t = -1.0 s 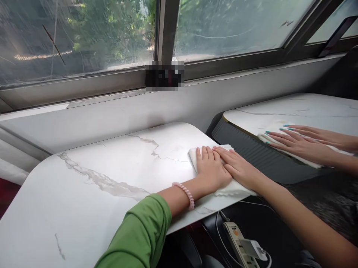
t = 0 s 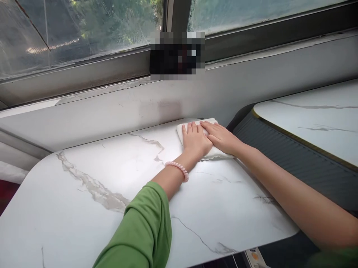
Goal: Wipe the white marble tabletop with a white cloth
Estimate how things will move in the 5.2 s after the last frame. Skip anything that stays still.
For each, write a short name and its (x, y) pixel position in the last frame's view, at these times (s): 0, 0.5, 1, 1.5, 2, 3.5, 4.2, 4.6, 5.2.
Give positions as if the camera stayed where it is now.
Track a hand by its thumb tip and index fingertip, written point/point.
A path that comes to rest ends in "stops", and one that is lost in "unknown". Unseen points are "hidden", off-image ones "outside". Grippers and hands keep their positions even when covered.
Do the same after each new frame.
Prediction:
white folded cloth: (202, 140) (251, 215) (195, 175) (167, 136) (177, 166) (140, 144) (147, 206) (152, 244) (124, 186)
left hand: (205, 133)/(198, 125) (258, 204)/(242, 176) (199, 167)/(195, 151) (165, 130)/(165, 124) (177, 157)/(173, 144) (137, 137)/(138, 130) (148, 197)/(148, 176) (148, 234)/(149, 203) (120, 174)/(122, 162)
right hand: (206, 134)/(197, 124) (258, 203)/(245, 174) (200, 167)/(192, 151) (167, 131)/(164, 124) (180, 158)/(172, 145) (140, 138)/(137, 131) (150, 198)/(145, 176) (151, 235)/(143, 203) (123, 177)/(121, 161)

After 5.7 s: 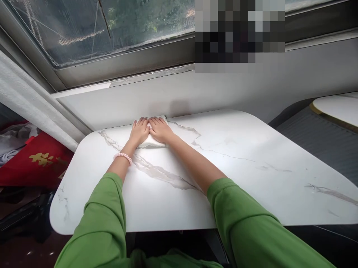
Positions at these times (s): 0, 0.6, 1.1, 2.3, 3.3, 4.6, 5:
white folded cloth: (150, 132) (161, 184) (148, 182) (129, 193) (112, 143) (96, 149) (98, 142)
left hand: (147, 126)/(150, 121) (158, 172)/(157, 157) (142, 175)/(145, 160) (121, 184)/(126, 169) (107, 137)/(111, 131) (91, 145)/(96, 138) (93, 138)/(97, 133)
right hand: (150, 128)/(149, 120) (159, 177)/(156, 159) (146, 178)/(143, 160) (125, 187)/(123, 168) (109, 138)/(110, 129) (92, 145)/(94, 136) (93, 137)/(94, 132)

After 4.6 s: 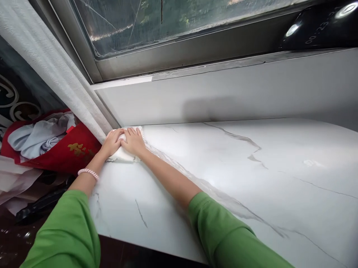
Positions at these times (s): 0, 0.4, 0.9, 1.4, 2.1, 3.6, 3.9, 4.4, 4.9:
white folded cloth: (125, 144) (127, 137) (112, 175) (123, 199) (147, 138) (183, 139) (184, 134) (202, 165) (261, 237)
left hand: (122, 139)/(126, 133) (123, 132)/(127, 128) (108, 167)/(113, 157) (119, 187)/(122, 173) (144, 131)/(147, 127) (180, 133)/(182, 125) (183, 128)/(183, 121) (201, 156)/(198, 143) (263, 223)/(248, 191)
right hand: (122, 140)/(124, 131) (123, 132)/(124, 126) (108, 168)/(111, 154) (120, 191)/(121, 170) (146, 132)/(146, 125) (184, 134)/(180, 124) (187, 128)/(182, 119) (204, 157)/(196, 141) (265, 226)/(245, 190)

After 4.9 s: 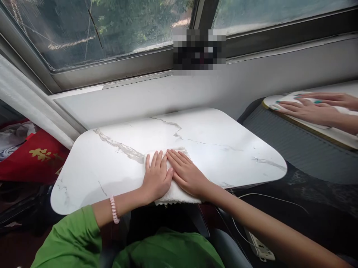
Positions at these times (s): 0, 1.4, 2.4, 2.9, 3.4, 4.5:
white folded cloth: (171, 177) (189, 161) (183, 123) (187, 124) (255, 166) (206, 115)
left hand: (170, 169)/(167, 155) (192, 151)/(186, 140) (180, 115)/(181, 111) (192, 116)/(186, 113) (279, 158)/(255, 142) (205, 107)/(206, 104)
right hand: (171, 170)/(165, 155) (191, 154)/(184, 140) (182, 118)/(178, 112) (189, 120)/(184, 113) (261, 162)/(251, 142) (207, 109)/(202, 103)

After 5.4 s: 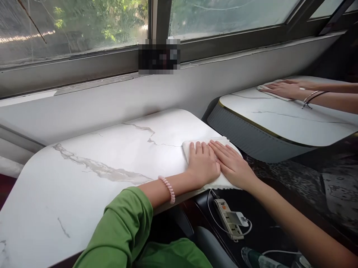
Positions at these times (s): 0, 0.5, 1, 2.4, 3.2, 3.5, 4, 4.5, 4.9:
white folded cloth: (211, 164) (178, 142) (155, 124) (149, 148) (137, 136) (147, 168) (150, 195) (118, 153) (113, 139)
left hand: (217, 160)/(209, 145) (177, 135)/(175, 127) (154, 116)/(153, 113) (147, 142)/(145, 133) (135, 133)/(134, 126) (147, 162)/(143, 149) (150, 188)/(146, 170) (115, 147)/(116, 138) (110, 135)/(111, 128)
right hand: (216, 158)/(205, 144) (178, 135)/(172, 127) (155, 117)/(152, 113) (149, 143)/(145, 134) (138, 134)/(135, 126) (149, 164)/(143, 150) (152, 191)/(144, 170) (119, 148)/(117, 138) (112, 136)/(111, 128)

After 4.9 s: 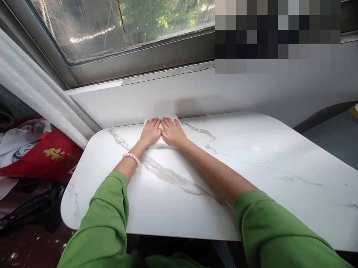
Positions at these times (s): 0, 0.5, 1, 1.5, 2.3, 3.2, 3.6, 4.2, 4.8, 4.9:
white folded cloth: (161, 132) (166, 158) (172, 209) (149, 165) (142, 139) (126, 197) (124, 146) (128, 137) (113, 179) (105, 191)
left hand: (159, 128)/(160, 121) (164, 150)/(164, 139) (169, 203)/(169, 180) (145, 159)/(147, 148) (138, 136)/(140, 128) (122, 190)/(126, 172) (120, 142)/(124, 134) (124, 133)/(127, 126) (106, 173)/(112, 159) (97, 185)/(103, 170)
right hand: (162, 129)/(161, 120) (168, 152)/(166, 140) (173, 208)/(166, 181) (148, 162)/(147, 148) (140, 137)/(142, 128) (123, 196)/(123, 175) (121, 144)/(123, 133) (125, 134)/(127, 126) (107, 176)/(111, 159) (98, 189)/(102, 170)

